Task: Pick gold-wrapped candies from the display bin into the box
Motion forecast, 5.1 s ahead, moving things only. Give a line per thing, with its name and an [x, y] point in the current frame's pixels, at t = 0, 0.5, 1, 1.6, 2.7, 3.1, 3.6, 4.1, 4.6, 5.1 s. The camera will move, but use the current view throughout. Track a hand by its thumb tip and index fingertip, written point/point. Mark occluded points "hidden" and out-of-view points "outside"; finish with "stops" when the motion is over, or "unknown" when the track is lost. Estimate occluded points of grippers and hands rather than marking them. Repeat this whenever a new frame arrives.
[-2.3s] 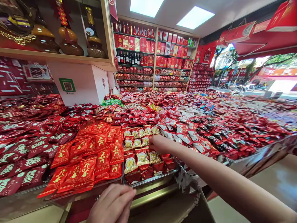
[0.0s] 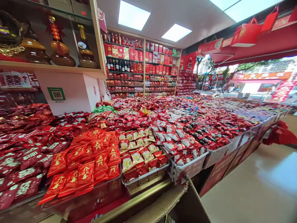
red and gold wrapped candy: hidden [154, 211] [163, 195] [149, 157] [148, 155] [149, 157] hidden hidden hidden hidden
right hand: outside [161, 204]/[158, 219] [169, 191]/[173, 195] [159, 147]/[158, 147] [156, 152]/[153, 148] [157, 154]/[155, 150] [149, 154]/[147, 151] [152, 158]/[147, 154] [152, 158]/[151, 155] [157, 152]/[154, 152]

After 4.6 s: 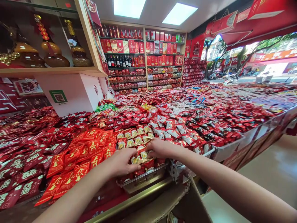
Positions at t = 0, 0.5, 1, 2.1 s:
left hand: [140, 164]/[137, 161] [137, 160]/[137, 152] [129, 162]/[135, 155] [133, 166]/[138, 158]
right hand: [149, 157]/[148, 154] [152, 152]/[150, 151] [155, 155]/[155, 153] [149, 157]/[146, 154]

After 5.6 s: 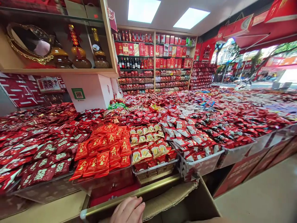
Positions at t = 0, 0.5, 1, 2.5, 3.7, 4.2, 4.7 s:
red and gold wrapped candy: hidden hidden [167, 220] [172, 206] [157, 150] [157, 152] [157, 153]

